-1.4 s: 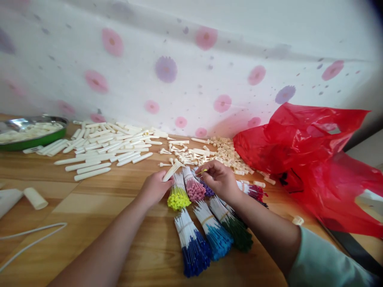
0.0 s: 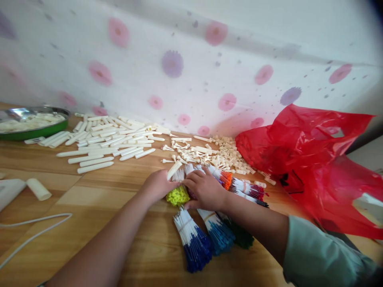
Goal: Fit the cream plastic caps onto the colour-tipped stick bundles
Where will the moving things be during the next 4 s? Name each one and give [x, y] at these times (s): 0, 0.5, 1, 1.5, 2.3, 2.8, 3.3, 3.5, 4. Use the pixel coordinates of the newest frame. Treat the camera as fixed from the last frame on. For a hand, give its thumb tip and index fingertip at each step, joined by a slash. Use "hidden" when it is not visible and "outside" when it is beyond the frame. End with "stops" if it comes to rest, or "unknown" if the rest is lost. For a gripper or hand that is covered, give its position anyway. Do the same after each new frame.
cream plastic tube: [174, 170] [168, 169] [171, 172] [171, 173] [173, 173] [174, 172] [208, 187] [205, 186] [207, 192]
single yellow-tipped stick: hidden hidden hidden hidden hidden [205, 196] [220, 207] [222, 204] [241, 191]
left hand: [181, 184]/[175, 181] [174, 183]/[172, 184] [181, 184]/[175, 184] [177, 186]/[172, 185] [178, 187]/[175, 187] [180, 181]/[176, 183] [222, 198]/[217, 203] [221, 197]/[215, 202] [219, 197]/[214, 197]
right hand: [183, 209]/[183, 186] [184, 197]/[177, 190] [185, 196]/[183, 200] [182, 187]/[184, 188] [191, 189]/[191, 189] [225, 202]/[223, 208] [231, 199]/[227, 189] [235, 194]/[227, 182] [256, 192]/[252, 190]

